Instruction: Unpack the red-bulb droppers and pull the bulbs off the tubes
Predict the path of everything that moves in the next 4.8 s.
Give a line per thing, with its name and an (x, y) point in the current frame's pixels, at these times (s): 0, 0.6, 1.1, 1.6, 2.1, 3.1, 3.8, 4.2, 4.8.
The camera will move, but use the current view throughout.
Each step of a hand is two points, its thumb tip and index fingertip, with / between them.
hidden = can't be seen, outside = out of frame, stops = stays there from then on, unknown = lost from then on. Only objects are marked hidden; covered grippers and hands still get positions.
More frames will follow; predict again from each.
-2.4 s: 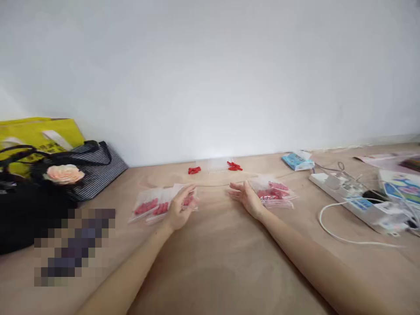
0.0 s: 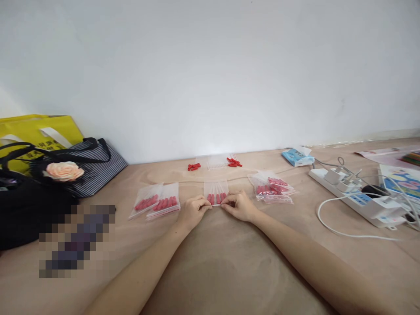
left hand: (210, 206)/(211, 208) (212, 207)/(217, 207) (211, 207)/(215, 209) (212, 206)/(215, 207) (213, 204)/(215, 208) (209, 203)/(211, 195) (211, 205)/(209, 193) (212, 205)/(209, 198) (210, 203)/(210, 198)
right hand: (223, 206)/(222, 209) (228, 205)/(220, 208) (220, 206)/(220, 210) (221, 205)/(220, 208) (219, 204)/(218, 207) (230, 199)/(231, 201) (224, 202)/(225, 203) (224, 204)/(218, 198) (221, 206)/(217, 200)

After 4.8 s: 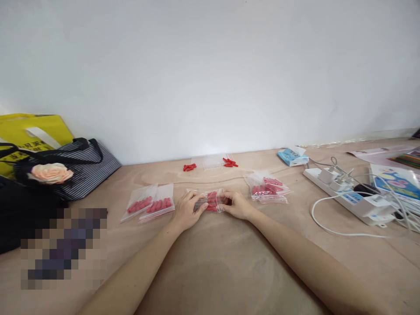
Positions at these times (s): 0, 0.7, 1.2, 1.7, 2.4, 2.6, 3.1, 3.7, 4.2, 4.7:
bunch of red-bulb droppers: (212, 202) (212, 204) (212, 205) (214, 204) (218, 202) (219, 202) (224, 202) (227, 202) (233, 195) (249, 176)
right hand: (217, 207)/(213, 201) (215, 213)/(212, 203) (215, 215)/(216, 205) (217, 211)/(218, 208) (215, 213)/(219, 203) (216, 211)/(218, 204) (220, 211)/(221, 204) (224, 211)/(224, 201) (232, 201)/(229, 198) (246, 178)/(244, 177)

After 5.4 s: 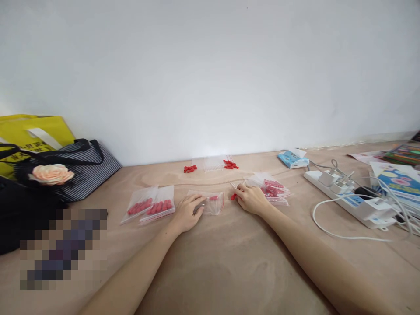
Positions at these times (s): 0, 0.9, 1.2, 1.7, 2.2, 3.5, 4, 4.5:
clear zip bag: (207, 203) (207, 203) (208, 203) (208, 202) (207, 202) (198, 198) stops
bunch of red-bulb droppers: (234, 195) (236, 197) (235, 194) (234, 187) (247, 195) stops
single red-bulb dropper: (213, 199) (213, 199) (213, 199) (213, 199) (214, 203) (236, 197) (230, 194) (236, 198)
left hand: (201, 207)/(207, 198) (202, 207)/(208, 198) (202, 206)/(208, 198) (202, 207)/(207, 198) (203, 207)/(208, 200) (216, 215)/(217, 202) (215, 214)/(216, 202) (209, 213)/(213, 204)
right hand: (239, 196)/(236, 195) (233, 200)/(227, 194) (233, 198)/(229, 196) (231, 196)/(229, 196) (221, 201)/(222, 204) (232, 197)/(235, 196) (237, 191)/(242, 196) (230, 199)/(234, 198)

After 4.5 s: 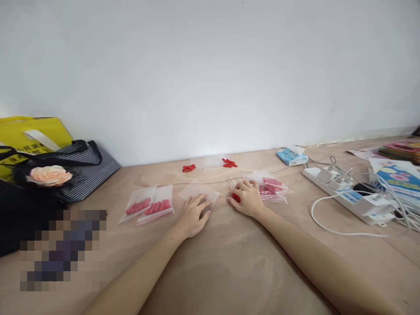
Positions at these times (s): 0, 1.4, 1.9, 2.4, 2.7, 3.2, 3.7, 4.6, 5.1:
clear zip bag: (199, 195) (152, 191) stops
clear zip bag: (138, 204) (137, 202) (137, 202) (160, 246) (204, 212) (205, 205) stops
bunch of red-bulb droppers: (139, 207) hidden (138, 207) (165, 244) (218, 215) (211, 208) stops
left hand: (208, 212)/(212, 203) (140, 208)/(143, 204) (122, 214)/(124, 212) (169, 253)/(168, 261) (216, 226)/(219, 231) (209, 223)/(211, 221) (208, 220)/(208, 222) (210, 221)/(213, 219) (207, 217)/(209, 221)
right hand: (229, 198)/(233, 197) (219, 216)/(217, 209) (219, 216)/(218, 208) (219, 216)/(217, 211) (226, 230)/(216, 215) (222, 213)/(216, 215) (219, 219)/(217, 221) (214, 217)/(211, 220) (213, 218)/(212, 221)

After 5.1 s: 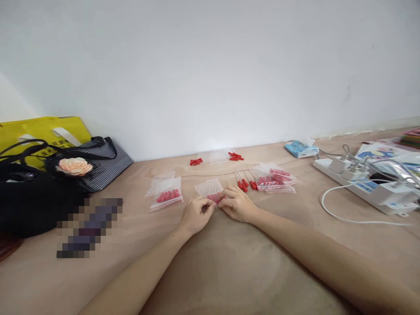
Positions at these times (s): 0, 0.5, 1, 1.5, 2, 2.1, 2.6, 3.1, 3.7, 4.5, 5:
clear zip bag: (211, 192) (207, 191) (207, 193) (208, 196) (214, 207) (214, 207) (209, 211) stops
bunch of red-bulb droppers: (217, 197) (212, 198) (211, 201) (214, 197) (218, 205) (218, 205) (211, 209) (214, 210) (216, 209) stops
left hand: (214, 205)/(216, 209) (211, 205)/(212, 210) (202, 195)/(203, 200) (206, 201)/(210, 193) (212, 216)/(217, 205) (208, 216)/(212, 203) (204, 215)/(205, 210) (205, 216)/(205, 211) (205, 216)/(205, 207) (204, 216)/(205, 206) (204, 214)/(204, 203)
right hand: (219, 206)/(218, 209) (218, 205)/(217, 209) (221, 207)/(220, 210) (225, 199)/(227, 201) (229, 202)/(225, 203) (230, 204)/(226, 203) (219, 217)/(213, 205) (217, 214)/(221, 209) (224, 213)/(222, 211) stops

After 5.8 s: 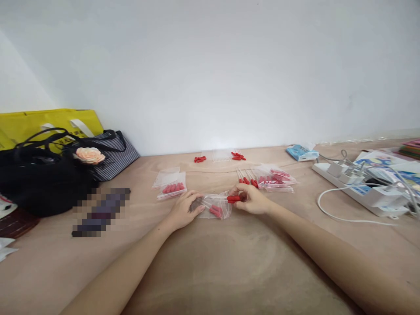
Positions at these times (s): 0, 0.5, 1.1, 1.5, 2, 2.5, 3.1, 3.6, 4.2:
clear zip bag: (213, 207) (213, 204) (214, 206) (213, 206) (212, 206) (213, 203) (210, 196) (209, 199) (207, 205)
bunch of red-bulb droppers: (233, 199) (266, 174) (250, 182) stops
pair of red-bulb droppers: (216, 211) (216, 211) (216, 211) (216, 211) (219, 205) (228, 198) (249, 179) (241, 176) (238, 183)
left hand: (204, 206)/(205, 198) (204, 206)/(204, 198) (203, 205)/(205, 200) (203, 206)/(206, 201) (205, 204)/(206, 199) (204, 205)/(204, 198) (218, 218)/(224, 203) (218, 213)/(220, 198) (215, 216)/(217, 201)
right hand: (237, 206)/(231, 199) (263, 177)/(262, 174) (248, 184)/(246, 182) (227, 209)/(226, 207) (221, 211)/(222, 210) (227, 202)/(227, 197) (247, 177)/(241, 174) (236, 187)/(234, 187) (244, 182)/(244, 182)

